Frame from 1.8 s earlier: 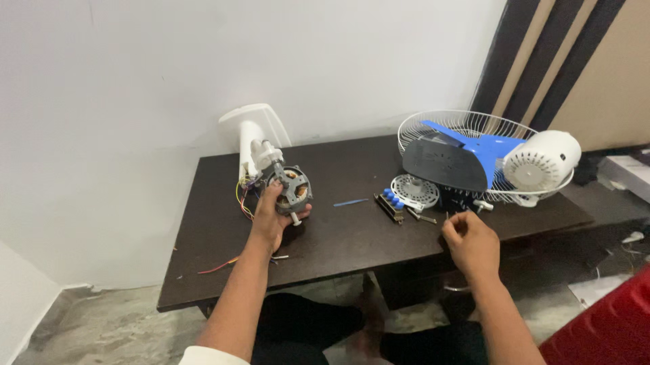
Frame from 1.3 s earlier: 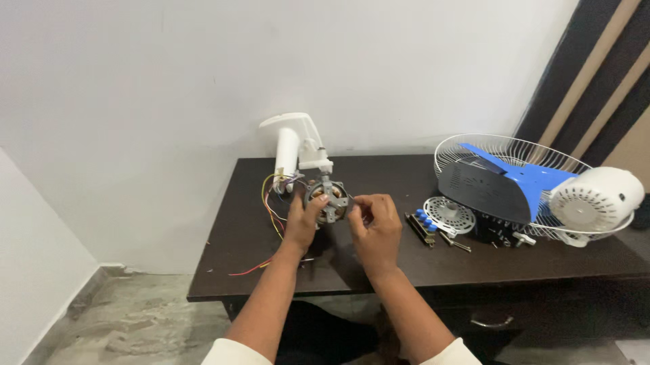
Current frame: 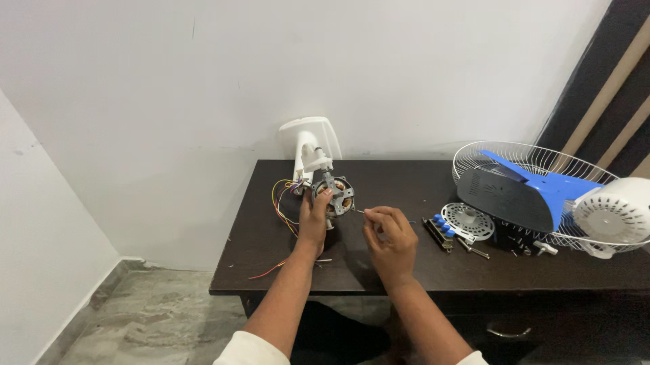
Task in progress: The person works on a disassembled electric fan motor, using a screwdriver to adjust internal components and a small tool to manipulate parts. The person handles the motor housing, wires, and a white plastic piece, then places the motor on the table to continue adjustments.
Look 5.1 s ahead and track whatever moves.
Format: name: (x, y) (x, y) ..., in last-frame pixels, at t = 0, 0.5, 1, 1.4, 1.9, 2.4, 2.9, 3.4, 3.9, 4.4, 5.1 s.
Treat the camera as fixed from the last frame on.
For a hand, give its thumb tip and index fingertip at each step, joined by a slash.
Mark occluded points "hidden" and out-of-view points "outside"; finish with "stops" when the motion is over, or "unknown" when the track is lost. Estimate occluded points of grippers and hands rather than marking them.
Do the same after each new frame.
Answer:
left hand: (327, 191)/(328, 183) (333, 196)/(333, 189) (336, 198)/(333, 188) (335, 198)/(335, 188) (334, 195)/(338, 192) (333, 194)/(337, 192) (334, 195)/(338, 195) (298, 187)/(341, 187) (302, 184)/(347, 190) (307, 188)/(350, 193) (307, 189)/(346, 198)

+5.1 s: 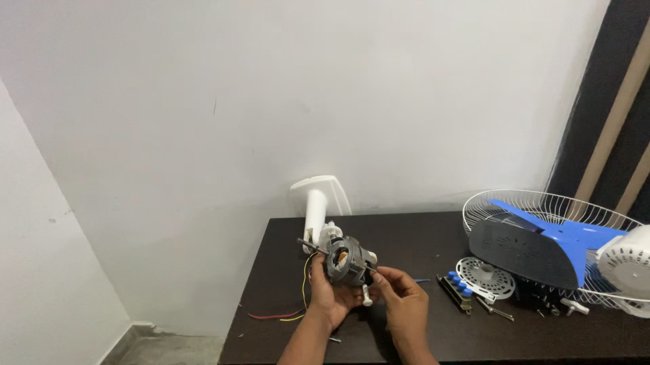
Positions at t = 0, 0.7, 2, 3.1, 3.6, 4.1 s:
gray metal fan motor with wires: (346, 262) (345, 257) (361, 265) (367, 269) (368, 268) (372, 271)
long thin metal screw: (369, 270) (368, 265) (388, 284) (382, 290) (384, 294) (386, 297)
left hand: (319, 249)/(359, 256) (319, 248)/(363, 255) (355, 254)/(356, 263) (367, 261)/(353, 269) (379, 267)/(349, 258) (383, 270)/(354, 259)
right hand: (376, 274)/(376, 268) (377, 271)/(377, 264) (394, 288)/(398, 283) (385, 292)/(393, 292) (386, 289)/(397, 308) (392, 303)/(395, 298)

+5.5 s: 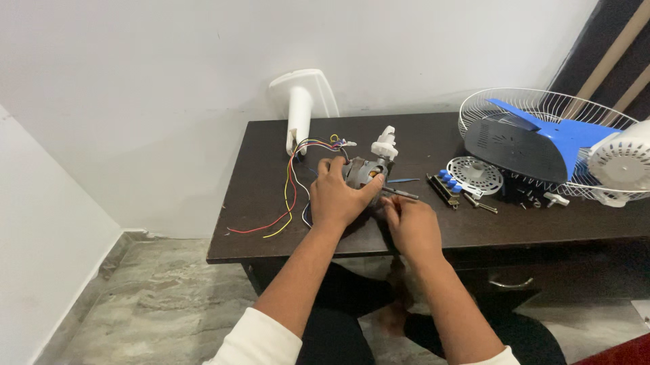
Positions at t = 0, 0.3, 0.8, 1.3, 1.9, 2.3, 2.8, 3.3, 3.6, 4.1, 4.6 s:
right hand: (383, 200)/(391, 207) (383, 210)/(389, 202) (382, 207)/(387, 204) (383, 212)/(387, 206) (384, 211)/(390, 206) (382, 214)/(389, 207) (380, 213)/(387, 207) (380, 216)/(389, 207) (380, 209)/(388, 211) stops

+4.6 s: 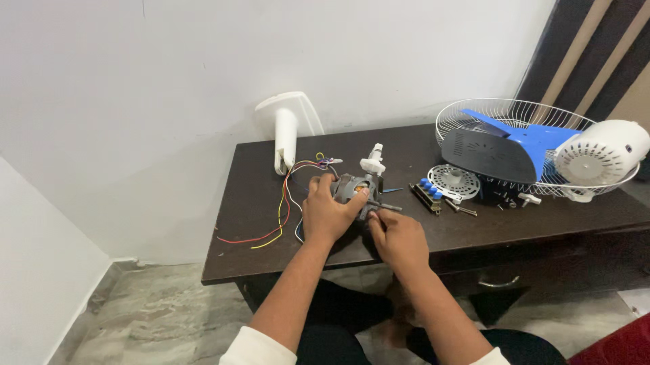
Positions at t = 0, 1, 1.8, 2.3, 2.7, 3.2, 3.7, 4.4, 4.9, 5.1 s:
gray metal fan motor with wires: (354, 194) (357, 198) (348, 185) (342, 178) (349, 185) (350, 183) (348, 178) (350, 182) stops
left hand: (365, 194)/(336, 182) (371, 200)/(338, 182) (332, 164)/(344, 185) (320, 157)/(343, 182) (332, 158)/(334, 187) (337, 165)/(313, 161) (369, 183)/(364, 178) (370, 181)/(367, 176) (372, 186)/(363, 181) (365, 184)/(369, 174)
right hand: (370, 217)/(376, 222) (371, 222)/(376, 223) (356, 197)/(360, 193) (344, 189)/(365, 160) (334, 214)/(359, 157) (334, 209)/(358, 159) (337, 208)/(355, 159) (332, 212)/(352, 162) (333, 213)/(344, 167) (335, 209)/(354, 161)

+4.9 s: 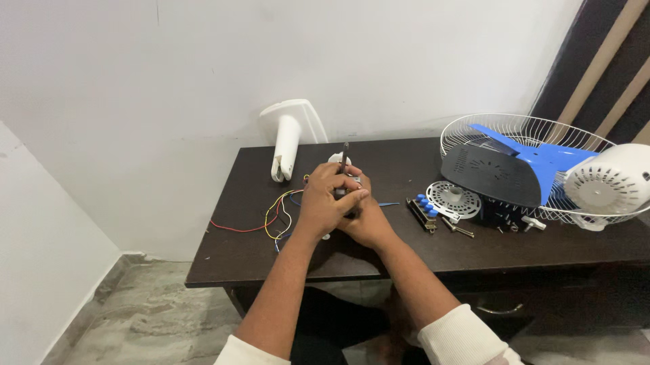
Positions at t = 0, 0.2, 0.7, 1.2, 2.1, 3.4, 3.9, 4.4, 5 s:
right hand: (327, 219)/(341, 173) (329, 215)/(352, 168) (330, 216)/(343, 174) (330, 217)/(339, 177) (333, 213)/(352, 169) (330, 215)/(345, 170) (335, 215)/(351, 171) stops

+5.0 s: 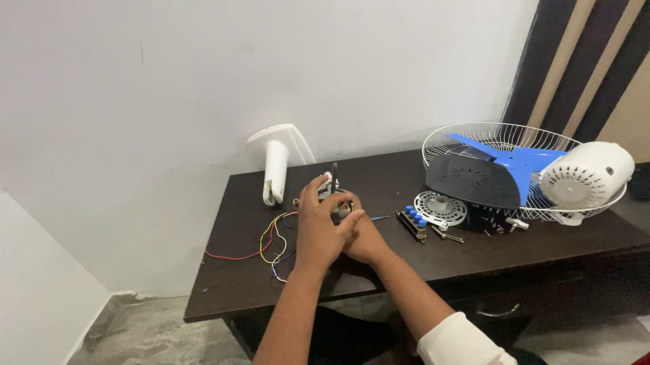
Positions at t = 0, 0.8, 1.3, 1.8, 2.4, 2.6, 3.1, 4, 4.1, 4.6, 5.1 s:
left hand: (355, 215)/(345, 204) (351, 210)/(348, 204) (351, 209)/(345, 206) (350, 207)/(346, 202) (352, 207)/(342, 206) (349, 208)/(345, 201) (348, 209)/(345, 202) (352, 213)/(342, 213) (353, 210)/(346, 205) (355, 204)/(352, 199) (352, 202)/(348, 200)
right hand: (325, 229)/(329, 201) (324, 227)/(338, 192) (318, 237)/(334, 193) (317, 236)/(331, 192) (320, 229)/(327, 202) (320, 224)/(333, 194) (322, 226)/(331, 194) (321, 233)/(329, 197) (325, 220)/(335, 186) (330, 217)/(344, 187) (330, 218)/(342, 188)

